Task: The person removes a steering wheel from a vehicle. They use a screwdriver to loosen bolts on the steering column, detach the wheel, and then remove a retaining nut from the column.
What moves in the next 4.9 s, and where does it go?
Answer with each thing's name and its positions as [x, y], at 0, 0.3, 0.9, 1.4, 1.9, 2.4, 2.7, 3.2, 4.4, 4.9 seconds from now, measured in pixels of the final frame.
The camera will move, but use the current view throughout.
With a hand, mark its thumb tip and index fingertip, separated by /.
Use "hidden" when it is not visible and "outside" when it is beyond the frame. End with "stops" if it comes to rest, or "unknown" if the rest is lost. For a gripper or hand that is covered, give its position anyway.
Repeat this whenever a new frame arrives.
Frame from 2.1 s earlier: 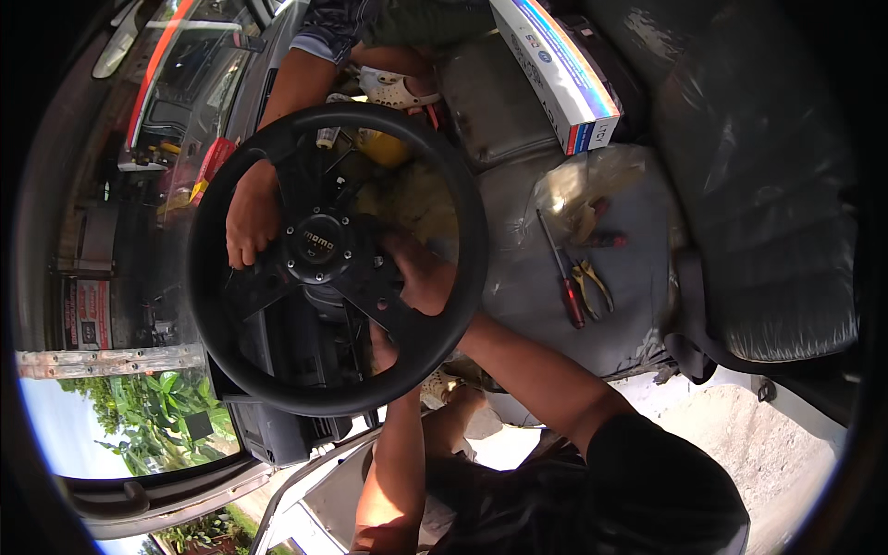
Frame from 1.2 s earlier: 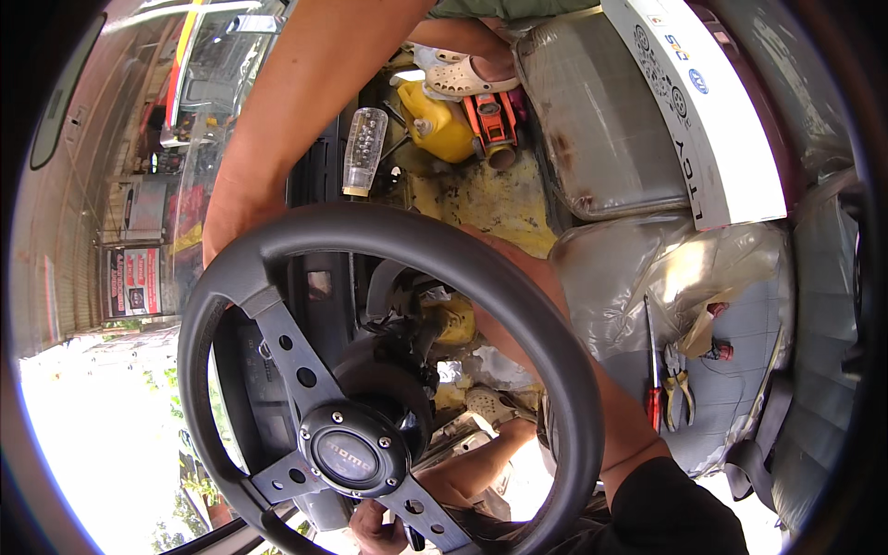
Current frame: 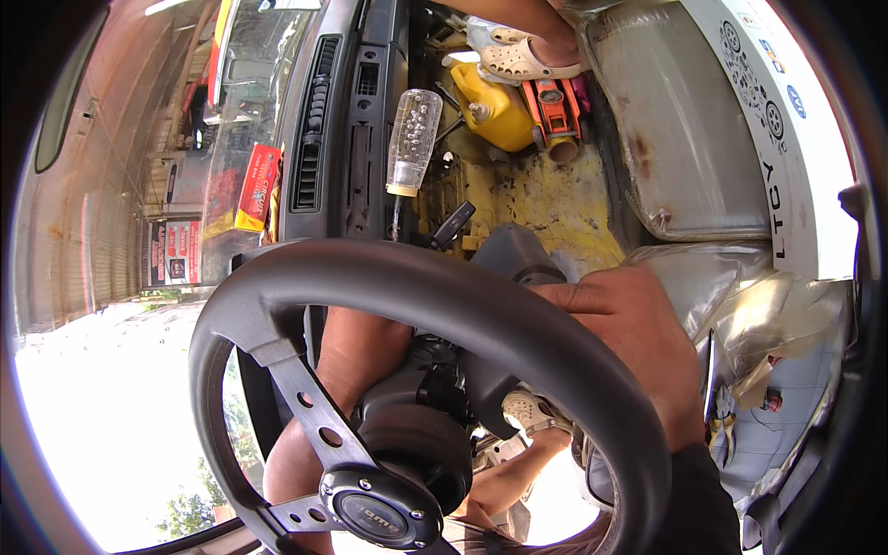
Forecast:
dark gray lower steering column cover: [511, 312] [449, 371] [502, 323] [614, 249] [743, 223] [617, 237] [515, 248] [583, 252] hidden hidden
dark gray upper steering column cover: [391, 384] [391, 384] [391, 384] [391, 384] [391, 384] [391, 384] [391, 384] [391, 384] [393, 454] [367, 471]
black pen-shaped circuit tester: hidden hidden hidden hidden hidden hidden hidden hidden [652, 441] [671, 433]
left hand: [418, 314]/[418, 290] [403, 298]/[408, 284] [429, 234]/[434, 216] [339, 294]/[339, 275] [448, 331]/[463, 261] [330, 315]/[325, 308] [275, 410]/[271, 410] [382, 547]/[359, 524] [412, 433]/[377, 396] [493, 414]/[493, 395]
right hand: [556, 351]/[509, 325] [569, 372]/[540, 358] [589, 406]/[573, 376] [689, 190]/[688, 166] [822, 273]/[834, 237] [661, 206]/[671, 169] [543, 208]/[544, 178] [586, 191]/[586, 181] [611, 389]/[606, 390] [617, 381]/[620, 375]

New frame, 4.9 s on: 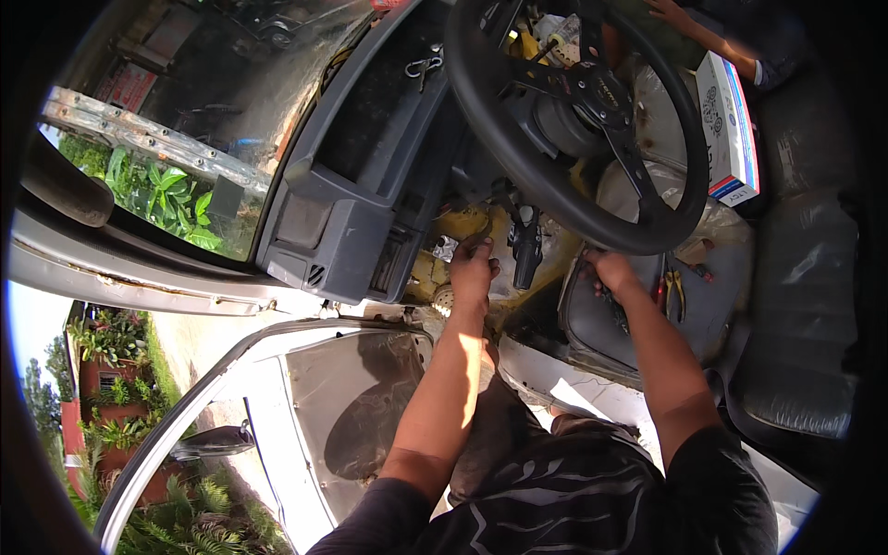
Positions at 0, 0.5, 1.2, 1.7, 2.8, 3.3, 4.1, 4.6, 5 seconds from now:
dark gray upper steering column cover: [516, 118] [516, 118] [516, 118] [516, 118] [537, 122] [533, 119] [550, 73] [543, 73] hidden
black pen-shaped circuit tester: [619, 314] [623, 308] [619, 311] hidden [594, 291] [599, 311] [612, 328] [671, 310] [671, 310]
left hand: [489, 239]/[480, 235] [466, 193]/[467, 194] [466, 191]/[467, 189] [515, 201]/[476, 155] [525, 176]/[534, 88] [503, 172]/[533, 110] [517, 156]/[529, 70] [513, 157]/[519, 79] unknown
right hand: [584, 253]/[581, 257] [586, 252]/[585, 256] [586, 256]/[585, 261] [584, 249]/[580, 258] [576, 250]/[571, 260] [579, 250]/[573, 260] [587, 262]/[585, 266] [585, 173]/[580, 153] [503, 152]/[494, 122]

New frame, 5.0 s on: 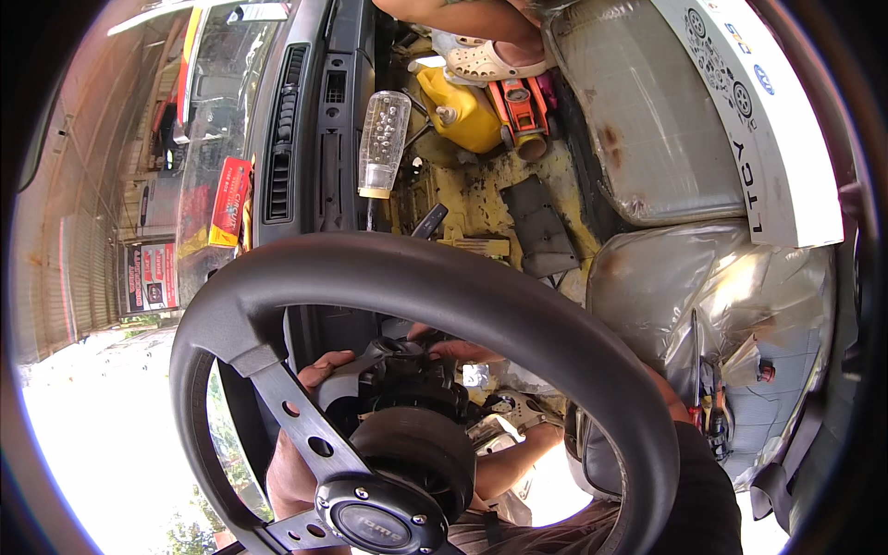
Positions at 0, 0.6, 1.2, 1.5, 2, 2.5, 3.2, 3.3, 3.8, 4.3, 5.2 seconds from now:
dark gray upper steering column cover: hidden hidden [306, 423] [307, 408] [313, 394] [314, 399] [325, 386] [325, 389] [273, 409] [274, 424] hidden
gear lever with clear bubble knob: [383, 143] [383, 143] [383, 143] [383, 143] [520, 173] [534, 179] stops
right hand: [433, 359]/[403, 329] [432, 327]/[419, 309] [429, 318]/[421, 303] [428, 265]/[410, 224] [539, 129]/[498, 137] [437, 328]/[422, 308] [435, 311]/[429, 311] [433, 308]/[433, 307] [425, 318]/[415, 312] [433, 337]/[407, 306] [480, 239]/[474, 220]

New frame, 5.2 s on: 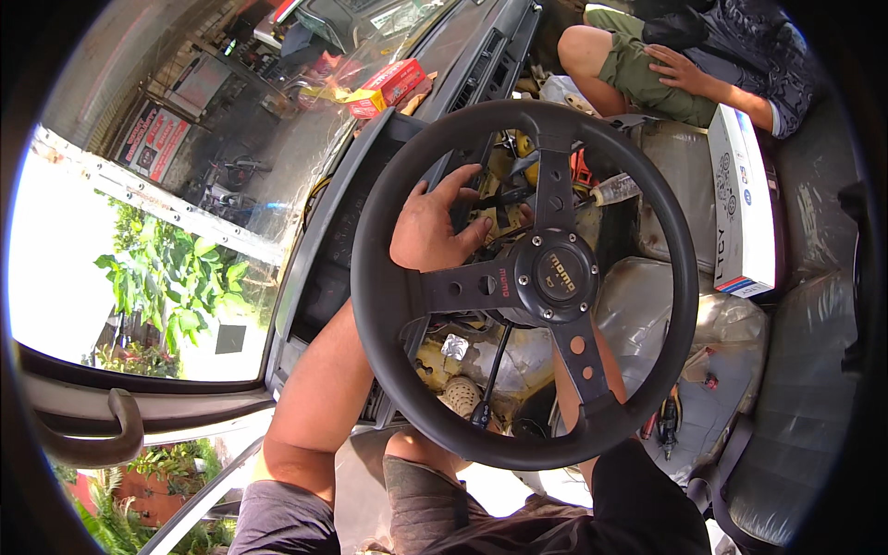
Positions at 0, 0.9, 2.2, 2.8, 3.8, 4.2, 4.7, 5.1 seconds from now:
dark gray upper steering column cover: hidden [818, 144] [792, 210] stops
black pen-shaped circuit tester: [667, 427] [667, 427] [667, 427] [680, 405] [671, 410] [666, 410] [662, 412] [670, 408]
left hand: [483, 226]/[476, 168] [495, 219]/[492, 197] [505, 405]/[504, 397] [537, 426]/[536, 412] [527, 429]/[527, 416] [446, 449]/[442, 437] [496, 363]/[504, 310] [514, 345]/[540, 272]
right hand: [546, 222]/[545, 209] [809, 234]/[806, 233] [592, 423]/[588, 407] [675, 425]/[690, 393] [665, 430]/[683, 398] [659, 432]/[679, 401] [654, 433]/[678, 405] [669, 427]/[684, 407]

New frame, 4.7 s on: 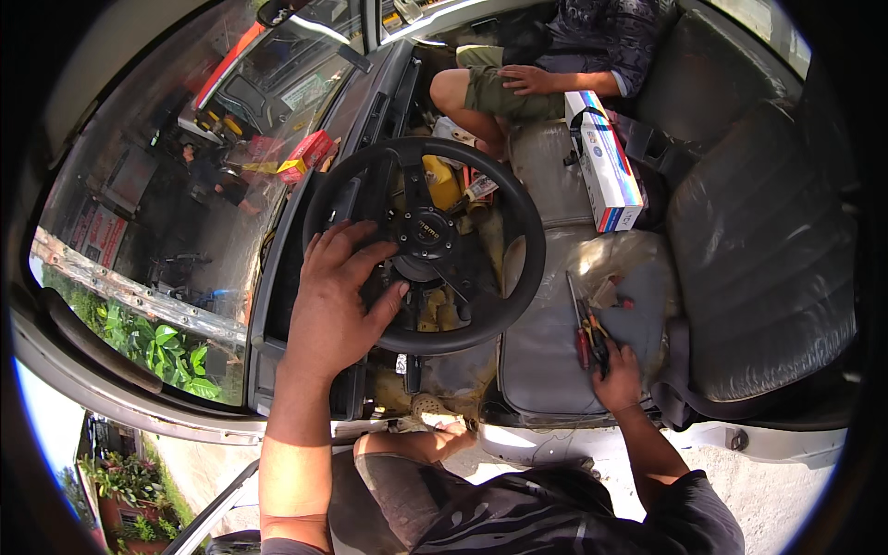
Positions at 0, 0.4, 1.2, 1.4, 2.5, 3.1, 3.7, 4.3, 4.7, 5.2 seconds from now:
red-handled screwdriver: [579, 327] [579, 327] [579, 327] [579, 327] [427, 171] [422, 167] [408, 175] [408, 176] [408, 164] [416, 155]
black pen-shaped circuit tester: [599, 350] [606, 344] [625, 329] stops
left hand: [397, 290]/[389, 251] [414, 288]/[416, 238] [427, 267]/[422, 229] [421, 257]/[405, 229] [395, 234]/[402, 225] [396, 233]/[402, 224] [415, 213]/[423, 208] [412, 226]/[421, 222] [416, 218]/[427, 204] [426, 212]/[422, 201]
right hand: [600, 370]/[611, 339] [611, 359]/[618, 339] [621, 358]/[627, 335] [596, 366]/[603, 343] [466, 58]/[442, 93] [433, 56]/[419, 85] [385, 67]/[389, 78] [422, 47]/[401, 110] [354, 69]/[333, 98] [417, 108]/[403, 75]

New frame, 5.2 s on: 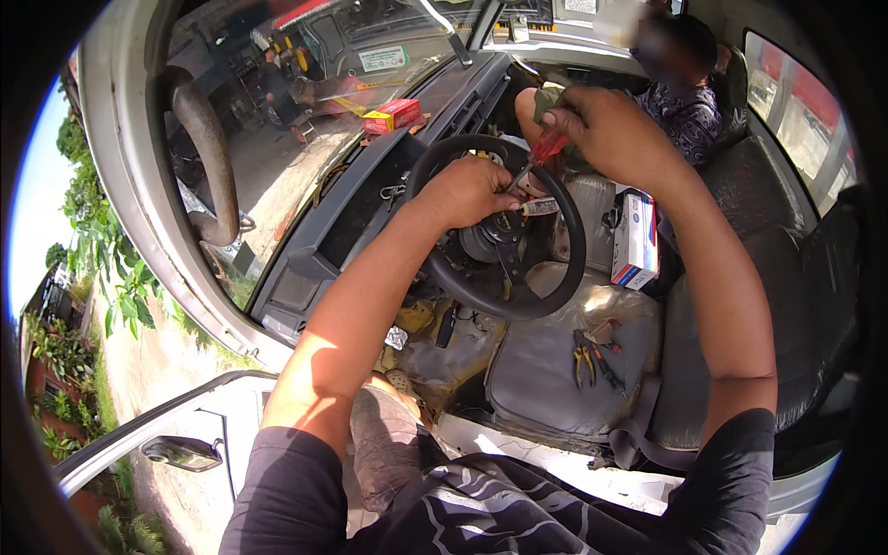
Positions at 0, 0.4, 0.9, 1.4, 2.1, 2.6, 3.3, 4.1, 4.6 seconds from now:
red-handled screwdriver: [534, 161] [555, 166] [548, 155] [542, 163] [585, 164] [624, 373] [587, 409] [567, 210] [544, 204]
left hand: [509, 206]/[507, 196] [518, 205]/[517, 190] [511, 206]/[512, 190] [504, 208]/[501, 194] [484, 213]/[478, 199] [488, 215]/[483, 196] [486, 188]/[479, 174] [295, 285]/[287, 275] [463, 219]/[470, 183]
right hand: [558, 130]/[555, 101] [556, 133]/[561, 114] [553, 130]/[565, 113] [546, 128]/[552, 101] [628, 164]/[639, 129] [638, 340]/[651, 317] [591, 373]/[593, 353] [629, 156]/[612, 149] [592, 139]/[584, 139]

